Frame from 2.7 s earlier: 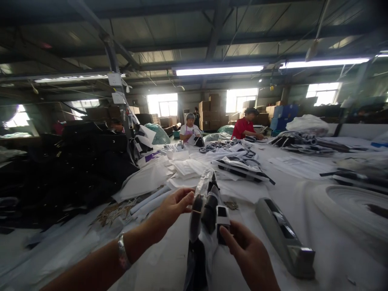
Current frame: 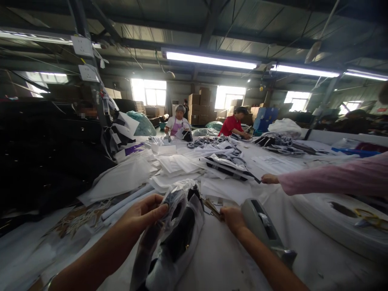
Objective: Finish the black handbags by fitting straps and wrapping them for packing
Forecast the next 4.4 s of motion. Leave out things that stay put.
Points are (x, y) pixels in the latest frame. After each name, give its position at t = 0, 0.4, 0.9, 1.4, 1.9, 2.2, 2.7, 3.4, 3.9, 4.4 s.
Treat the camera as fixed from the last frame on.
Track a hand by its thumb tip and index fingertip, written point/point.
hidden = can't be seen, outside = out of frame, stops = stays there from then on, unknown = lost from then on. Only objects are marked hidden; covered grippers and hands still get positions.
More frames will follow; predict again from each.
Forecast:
black handbag with wrapped straps: (173, 238) (175, 238) (174, 239) (176, 246) (171, 256) (170, 254) (166, 253) stops
small paper strip: hidden (213, 211) (216, 202) (186, 214) (180, 216) (174, 212) (171, 213) (173, 211) (172, 209) (186, 225)
left hand: (172, 203)/(173, 207) (176, 204)/(176, 209) (173, 204)/(173, 208) (181, 209)/(179, 210) (185, 221)/(178, 212) (180, 218)/(168, 213) (172, 216)/(165, 197) (173, 217)/(179, 208) (173, 213)/(180, 204) (174, 214)/(174, 208)
right hand: (220, 216)/(222, 215) (217, 215)/(220, 213) (215, 205)/(216, 207) (186, 224)/(184, 237) (188, 208)/(178, 225) (179, 215)/(183, 234) (178, 217)/(177, 237) (176, 215)/(175, 233) (173, 213)/(174, 230) (193, 214)/(178, 223)

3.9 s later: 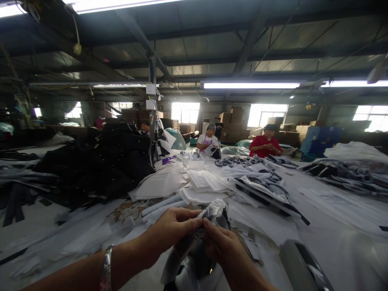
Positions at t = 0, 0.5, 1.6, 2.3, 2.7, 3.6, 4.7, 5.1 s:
black handbag with wrapped straps: (196, 253) (196, 253) (204, 255) (203, 261) (205, 259) (212, 257) (214, 253) (215, 255)
small paper strip: (204, 217) (215, 234) (207, 228) (201, 230) (203, 229) (204, 231) (209, 225) (208, 223)
left hand: (207, 218)/(211, 215) (206, 220)/(205, 217) (206, 234)/(208, 223) (198, 228)/(200, 230) (199, 228)/(203, 232) (201, 251)/(212, 240) (216, 224)/(206, 219) (212, 220)/(203, 216)
right hand: (205, 221)/(203, 239) (222, 226)/(209, 231) (210, 230)/(199, 236) (204, 232)/(197, 245) (206, 230)/(196, 239) (208, 233)/(199, 244) (273, 259)/(266, 251) outside

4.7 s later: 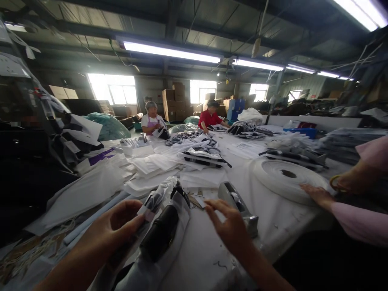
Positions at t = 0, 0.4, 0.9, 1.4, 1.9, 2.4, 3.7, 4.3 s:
black handbag with wrapped straps: (155, 238) (158, 238) (156, 234) (148, 241) (146, 241) (147, 241) (153, 242) (149, 247)
small paper strip: (146, 213) (146, 212) (146, 212) (148, 214) (148, 215) (150, 215) (159, 220) (153, 213)
piece of clear tape: hidden hidden (256, 224) (217, 221) (150, 217) (154, 223) hidden hidden
left hand: (151, 210)/(145, 208) (147, 208)/(143, 206) (147, 208)/(143, 205) (147, 215)/(146, 209) (147, 223)/(146, 211) (146, 224)/(145, 211) (156, 224)/(151, 217) (151, 214)/(148, 211)
right hand: (208, 208)/(204, 203) (249, 209)/(246, 213) (257, 226)/(255, 227) unknown

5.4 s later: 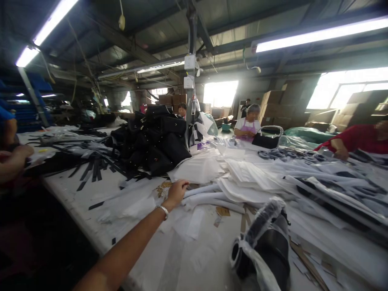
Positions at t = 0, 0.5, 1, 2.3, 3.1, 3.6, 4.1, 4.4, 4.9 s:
black handbag with wrapped straps: (266, 251) (266, 251) (266, 251) (266, 251) (266, 251) (266, 251) (266, 251) (274, 290) (271, 283)
paper hang tag with string: hidden (180, 185) (185, 159) (308, 264) outside outside outside outside outside
left hand: (194, 187)/(193, 185) (188, 177)/(186, 174) (188, 150)/(186, 150) (304, 279)/(283, 245) (297, 228)/(300, 226) (384, 260)/(385, 257) (288, 273)/(278, 274) outside outside

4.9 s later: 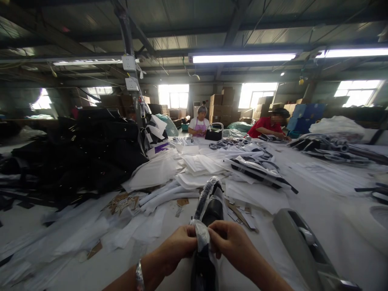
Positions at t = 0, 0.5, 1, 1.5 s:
black handbag with wrapped straps: (207, 234) (205, 233) (208, 222) (208, 222)
paper hang tag with string: (216, 246) (210, 245) (214, 241) (205, 241)
left hand: (213, 244)/(215, 249) (192, 239)/(191, 244) (191, 234)/(194, 228) (210, 240)/(210, 227)
right hand: (206, 230)/(205, 241) (217, 251)/(208, 242) (223, 233)/(222, 224) (206, 240)/(203, 200)

